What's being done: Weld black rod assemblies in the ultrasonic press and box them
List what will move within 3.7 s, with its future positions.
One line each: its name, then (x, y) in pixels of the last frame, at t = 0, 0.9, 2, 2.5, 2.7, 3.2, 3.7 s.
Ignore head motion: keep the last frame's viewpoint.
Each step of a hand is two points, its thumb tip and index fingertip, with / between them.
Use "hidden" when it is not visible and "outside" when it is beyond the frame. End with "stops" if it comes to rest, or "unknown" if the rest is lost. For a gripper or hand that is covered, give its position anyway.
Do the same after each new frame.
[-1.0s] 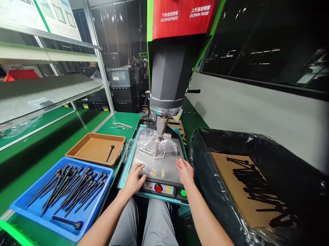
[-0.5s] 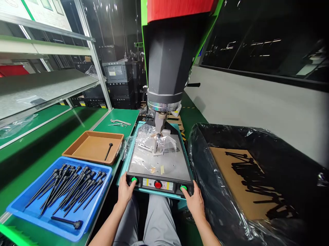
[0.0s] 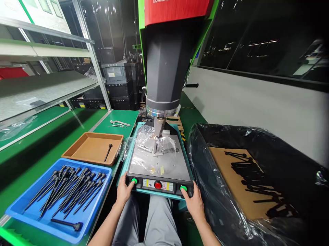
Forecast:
black rod with round head: (156, 144) (156, 144) (156, 144) (155, 144) (156, 144) (162, 145) (173, 181)
left hand: (133, 180)/(127, 172) (152, 177)/(151, 177) (146, 166)/(143, 166) (146, 163)/(144, 160) (146, 160)/(144, 157) (145, 157)/(142, 153) (148, 173)/(146, 177)
right hand: (183, 188)/(193, 181) (166, 162)/(167, 160) (173, 138)/(170, 141) (158, 140)/(160, 135) (157, 136)/(157, 134) (163, 145)/(163, 142) (176, 164)/(174, 163)

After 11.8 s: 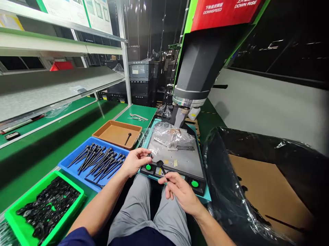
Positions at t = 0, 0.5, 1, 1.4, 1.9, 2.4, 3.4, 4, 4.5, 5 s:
black rod with round head: (164, 174) (167, 170) (174, 172) (175, 178) (188, 179) (186, 169) (180, 148) (177, 142) (174, 137) (175, 138)
clear plastic film sheet: (170, 137) (170, 137) (170, 137) (170, 137) (170, 137) (170, 137) (175, 142) (173, 137) stops
small black cap: (151, 155) (162, 161) (170, 161) (174, 164) hidden hidden hidden hidden hidden hidden
left hand: (152, 160)/(151, 152) (164, 163)/(165, 158) (171, 161)/(172, 158) (176, 166)/(178, 161) (164, 161)/(162, 159) (163, 155)/(163, 156) (169, 155)/(171, 155) stops
right hand: (169, 180)/(164, 176) (173, 177)/(167, 171) (177, 177)/(171, 169) (175, 175)/(172, 170) (186, 161)/(184, 162) (185, 154)/(182, 155) (177, 142)/(178, 138) unknown

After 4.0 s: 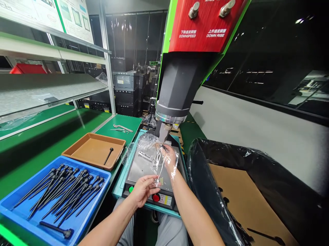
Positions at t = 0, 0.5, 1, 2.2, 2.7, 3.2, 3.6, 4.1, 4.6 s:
left hand: (155, 178)/(158, 177) (155, 178)/(157, 177) (155, 179)/(157, 178) (155, 182)/(156, 181) (155, 182)/(155, 180) (154, 184)/(154, 183) (140, 188)/(140, 189) (131, 188)/(125, 183) (130, 190)/(125, 182)

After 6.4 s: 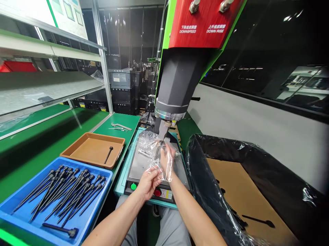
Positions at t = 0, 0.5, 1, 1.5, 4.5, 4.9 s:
black rod with round head: hidden (162, 148) (168, 215) (159, 184) (106, 154) (106, 154)
small black cap: hidden hidden hidden hidden (139, 164) (152, 172)
left hand: (158, 170)/(157, 167) (156, 162)/(151, 154) (154, 174)/(151, 173) (156, 198)/(157, 196) (140, 164)/(140, 161) (152, 170)/(152, 166)

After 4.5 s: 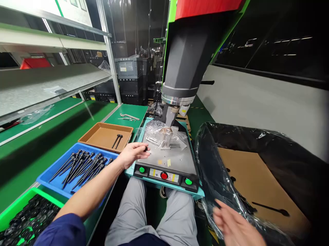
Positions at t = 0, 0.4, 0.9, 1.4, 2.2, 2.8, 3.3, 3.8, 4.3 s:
black rod with round head: hidden (168, 167) (166, 167) (177, 204) (184, 197) (169, 151) (169, 139) (167, 136) (166, 136)
small black cap: (146, 148) (158, 155) (159, 156) hidden hidden hidden hidden hidden hidden
left hand: (146, 148)/(147, 146) (158, 154)/(159, 151) (162, 159)/(161, 151) (175, 185)/(179, 178) (157, 154)/(154, 153) (155, 154)/(153, 151) (159, 153)/(158, 151) stops

